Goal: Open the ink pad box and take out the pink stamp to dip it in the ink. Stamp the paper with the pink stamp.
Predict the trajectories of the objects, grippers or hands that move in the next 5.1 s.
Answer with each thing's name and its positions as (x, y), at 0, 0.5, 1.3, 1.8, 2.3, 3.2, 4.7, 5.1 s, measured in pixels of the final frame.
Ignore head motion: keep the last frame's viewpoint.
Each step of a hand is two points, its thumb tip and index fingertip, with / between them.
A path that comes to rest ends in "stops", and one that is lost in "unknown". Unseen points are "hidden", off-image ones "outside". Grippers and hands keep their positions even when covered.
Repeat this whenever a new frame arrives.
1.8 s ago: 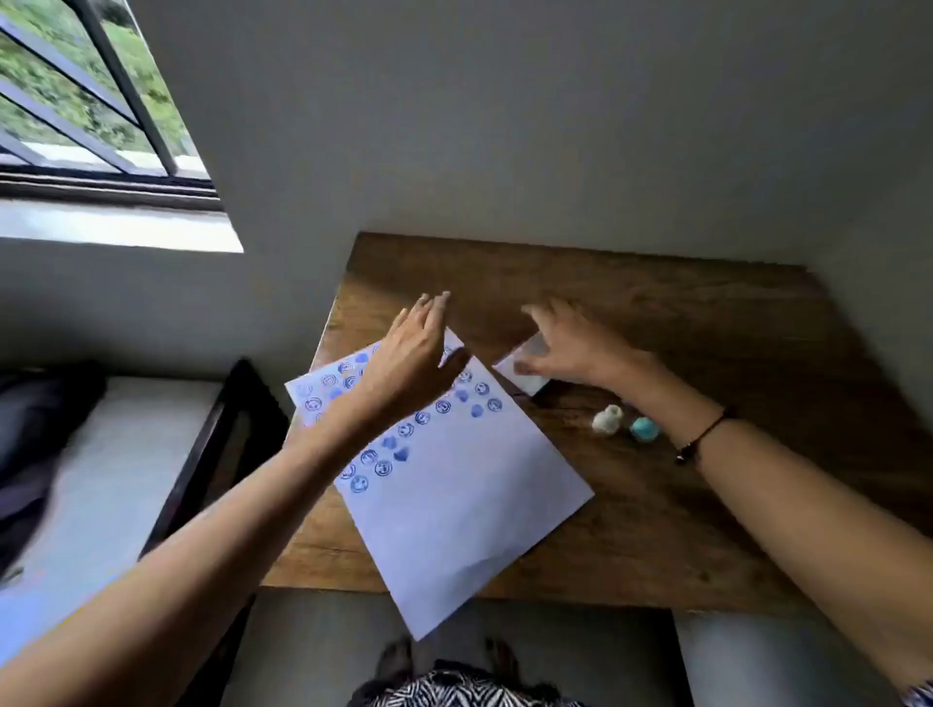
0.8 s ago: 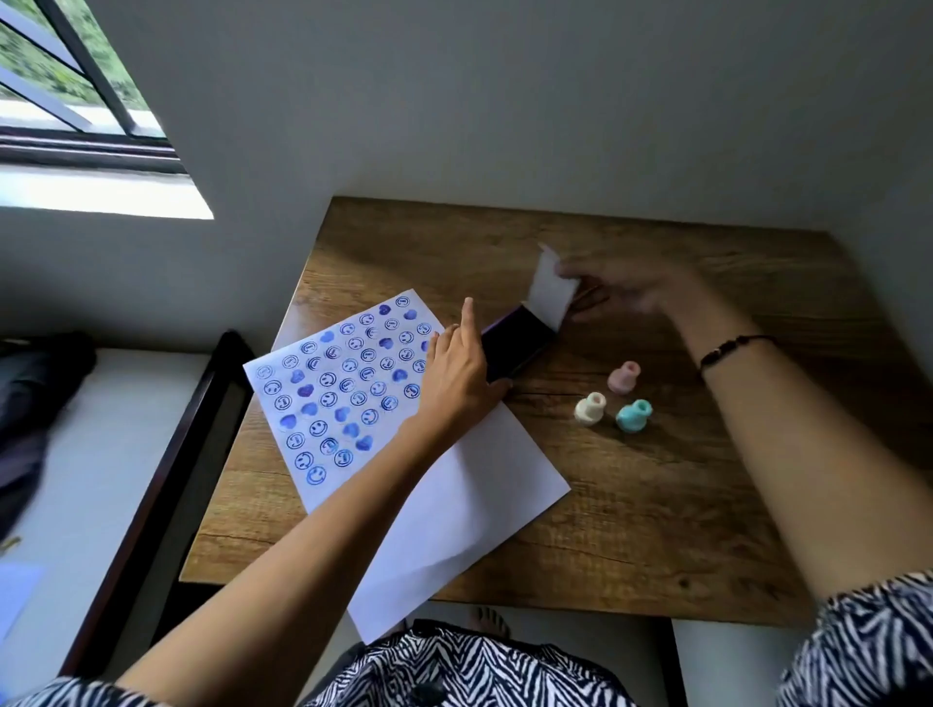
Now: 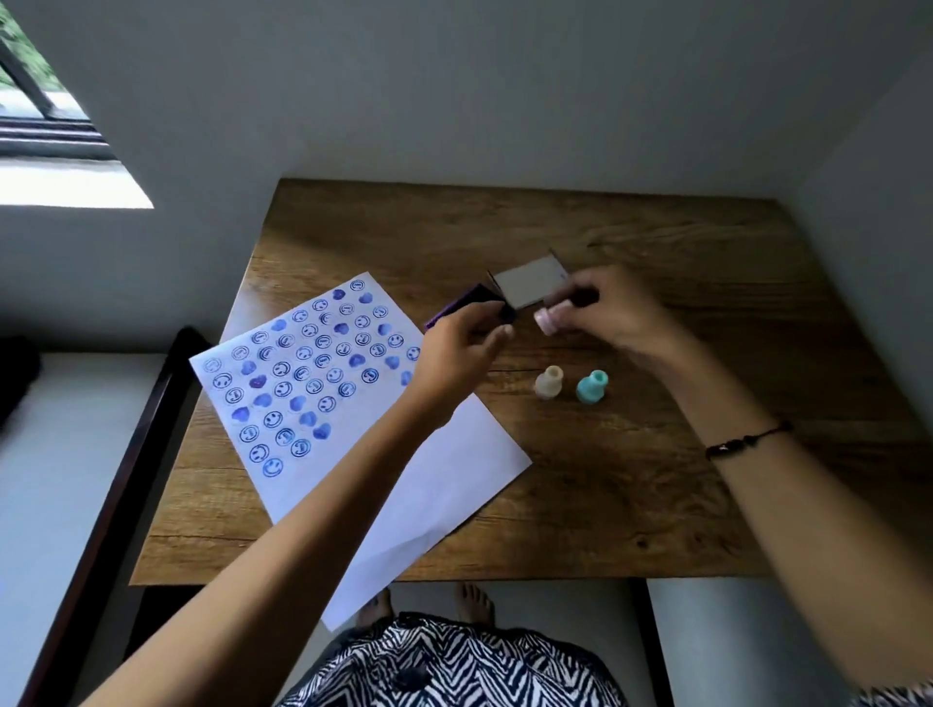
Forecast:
pink stamp: (554, 316) (476, 305) (471, 310) (413, 343) (371, 387) (363, 393) (459, 411) (560, 433)
pink stamp cap: (542, 322) (461, 310) (400, 325) (303, 364) (315, 387) (325, 389) (452, 405) hidden
left hand: (507, 327)/(501, 301) (466, 307)/(477, 317) (396, 317)/(409, 330) (298, 357)/(313, 370) (306, 376)/(321, 391) (319, 386)/(325, 392) (454, 410)/(452, 406) (509, 398)/(507, 390)
right hand: (541, 317)/(539, 298) (472, 297)/(468, 292) (477, 308)/(469, 302) (408, 350)/(405, 338) (384, 376)/(381, 370) (377, 378)/(367, 370) (453, 401)/(447, 393) (560, 421)/(559, 397)

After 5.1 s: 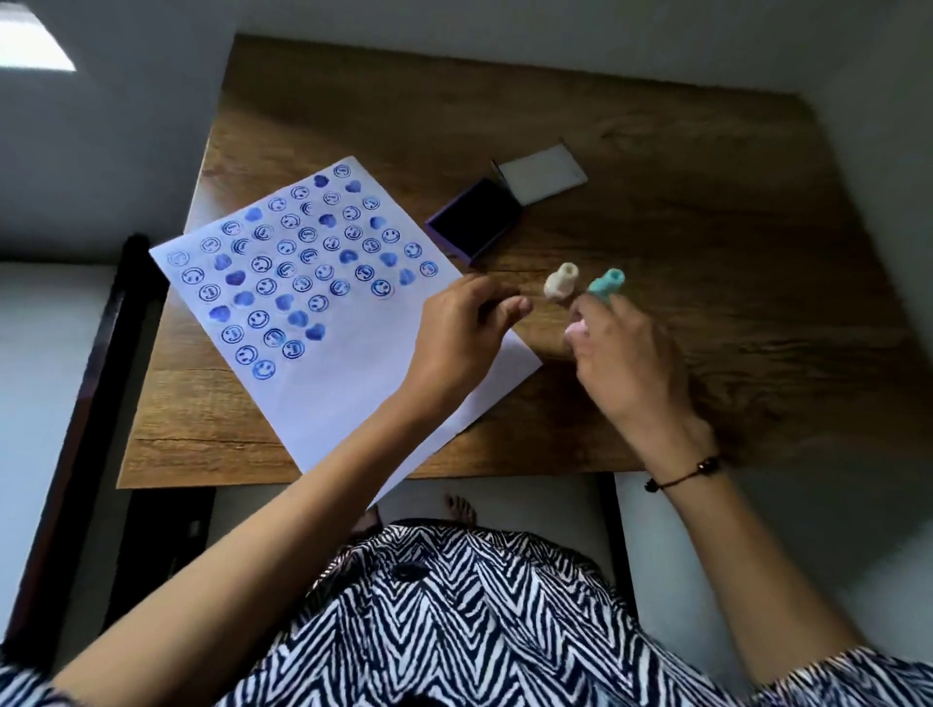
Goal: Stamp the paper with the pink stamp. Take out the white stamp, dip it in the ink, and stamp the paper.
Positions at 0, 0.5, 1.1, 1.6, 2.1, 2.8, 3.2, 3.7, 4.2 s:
white stamp: (561, 281) (522, 271) (485, 173) (462, 217) (459, 225) (367, 281) (344, 300) (338, 307) (337, 305)
white stamp cap: hidden (504, 275) (429, 237) (396, 236) (408, 247) (285, 275) (287, 280) (292, 282) (294, 284)
left hand: (527, 292)/(522, 286) (489, 273)/(495, 260) (425, 230)/(437, 232) (390, 223)/(403, 232) (399, 234)/(415, 242) (283, 272)/(297, 285) (282, 279)/(294, 287) (288, 279)/(297, 286) (294, 280)/(302, 289)
right hand: (576, 320)/(574, 296) (519, 264)/(516, 250) (489, 167)/(475, 160) (476, 206)/(463, 199) (469, 214)/(454, 208) (365, 284)/(354, 274) (354, 286)/(339, 279) (341, 285)/(334, 284) (346, 288)/(334, 287)

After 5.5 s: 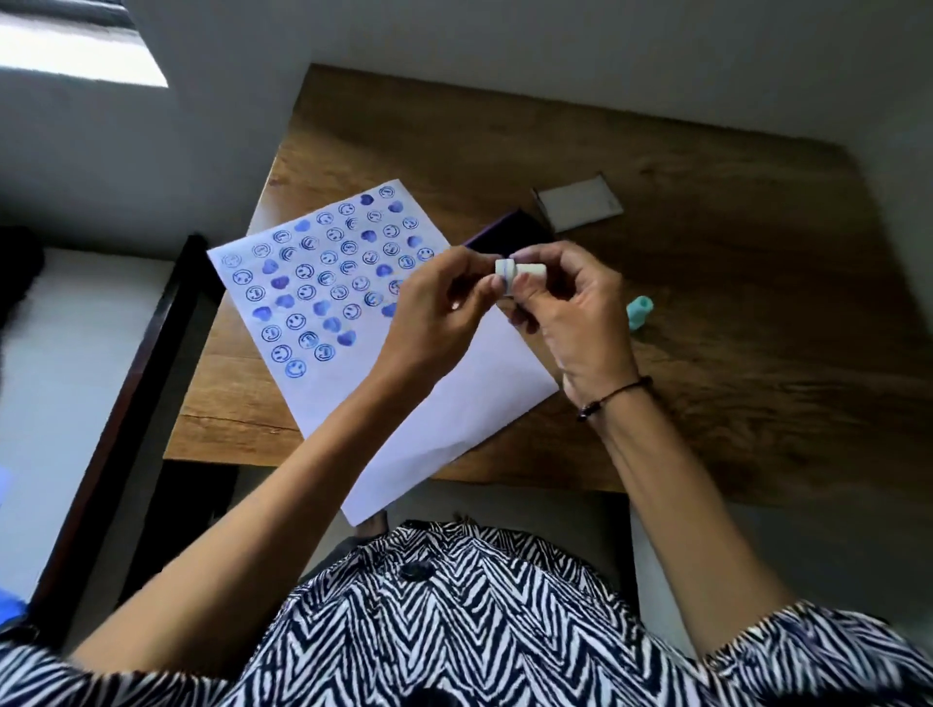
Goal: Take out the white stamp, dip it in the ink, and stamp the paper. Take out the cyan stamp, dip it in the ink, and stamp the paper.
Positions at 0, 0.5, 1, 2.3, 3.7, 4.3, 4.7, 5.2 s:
white stamp: (525, 276) (563, 297) stops
cyan stamp: (639, 311) (619, 291) (598, 269) (494, 249) (378, 311) (377, 316) (372, 315) (429, 262)
cyan stamp cap: hidden hidden (586, 275) (426, 257) (297, 277) (298, 279) (309, 280) (324, 279)
left hand: (504, 275)/(503, 273) (510, 263)/(520, 248) (536, 290)/(541, 267) (421, 250)/(433, 258) (298, 282)/(303, 279) (299, 281)/(304, 278) (312, 286)/(310, 282) (326, 285)/(328, 274)
right hand: (510, 267)/(512, 256) (568, 284)/(566, 261) (596, 262)/(594, 242) (500, 243)/(489, 233) (364, 315)/(362, 299) (362, 315)/(355, 302) (359, 310)/(353, 304) (407, 257)/(400, 251)

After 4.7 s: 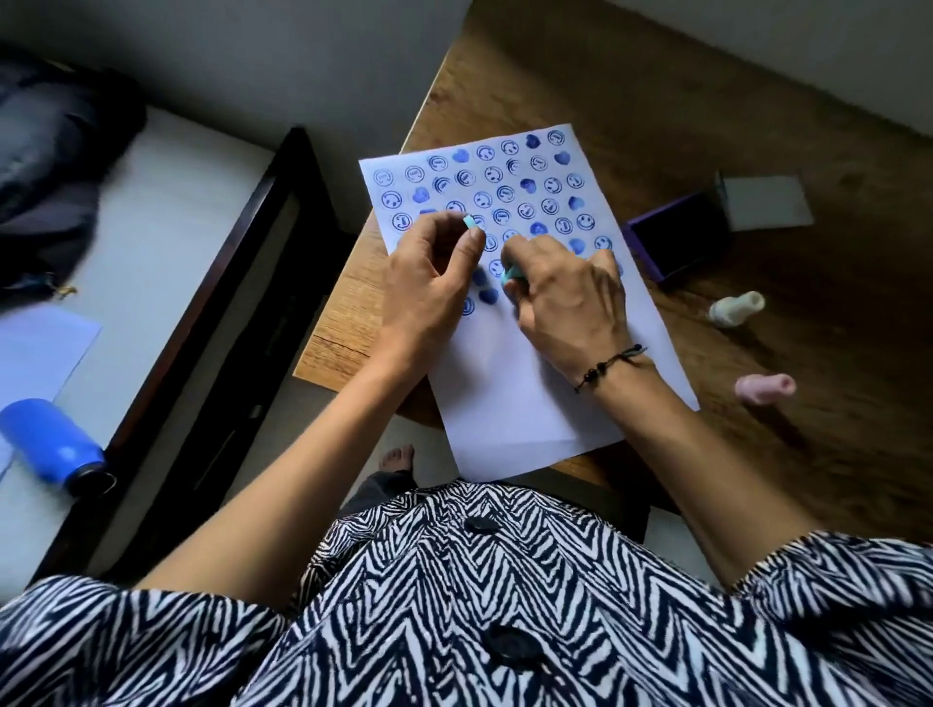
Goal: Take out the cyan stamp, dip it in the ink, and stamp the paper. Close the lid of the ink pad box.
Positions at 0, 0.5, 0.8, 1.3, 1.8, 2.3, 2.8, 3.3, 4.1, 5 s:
cyan stamp: (512, 274) (612, 240) (612, 246) (688, 204) (675, 229) (602, 245) (518, 301) (512, 302) (626, 258) (867, 283)
cyan stamp cap: (471, 223) (492, 228) (572, 246) (542, 219) (473, 236) (476, 249) (472, 253) (475, 252) (494, 255) (834, 281)
left hand: (476, 232)/(469, 225) (495, 236)/(497, 222) (566, 251)/(583, 224) (533, 222)/(545, 210) (466, 238)/(479, 227) (470, 250)/(484, 245) (477, 261)/(478, 250) (477, 263)/(478, 250) (494, 267)/(497, 246) (815, 254)/(809, 240)
right hand: (513, 270)/(507, 260) (601, 228)/(605, 221) (602, 234)/(599, 226) (691, 193)/(694, 185) (679, 220)/(680, 208) (595, 241)/(598, 230) (516, 295)/(516, 278) (520, 295)/(512, 287) (620, 242)/(617, 242) (860, 265)/(863, 259)

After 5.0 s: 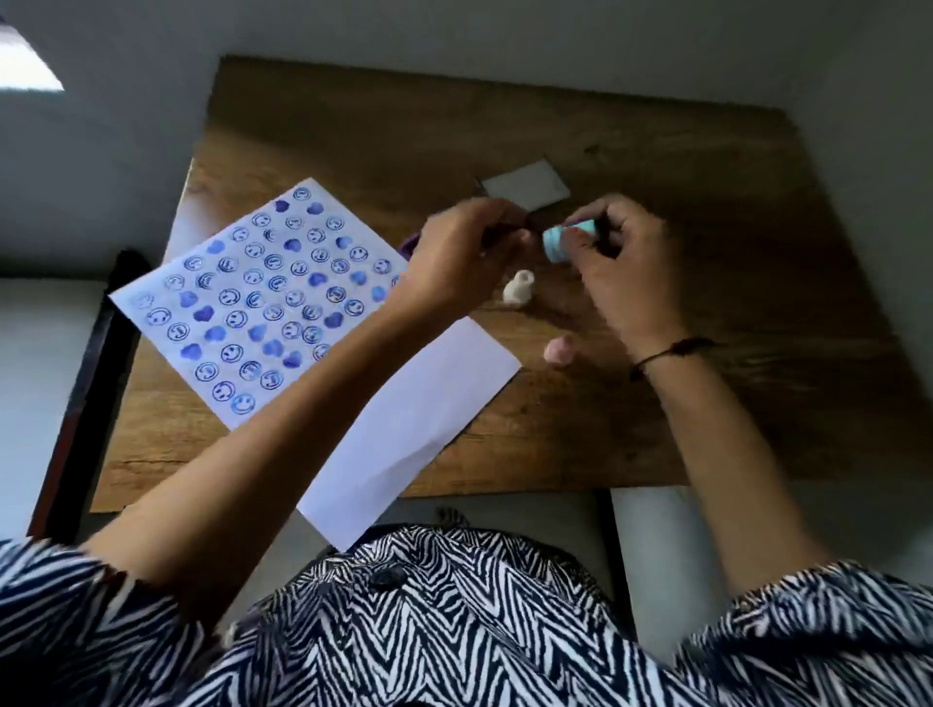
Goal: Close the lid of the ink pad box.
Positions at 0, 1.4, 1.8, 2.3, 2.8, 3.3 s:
grey ink pad lid: (525, 187) (470, 213) (454, 250) (448, 252) (441, 241) (439, 239)
cyan stamp: (571, 239) (588, 284) stops
left hand: (523, 230)/(523, 218) (437, 281)/(387, 164) (439, 303)/(374, 189) (438, 307)/(373, 197) (430, 297)/(375, 191) (432, 296)/(381, 191)
right hand: (562, 226)/(565, 221) (461, 245)/(485, 181) (430, 281)/(471, 211) (430, 283)/(464, 216) (420, 272)/(454, 201) (419, 270)/(449, 210)

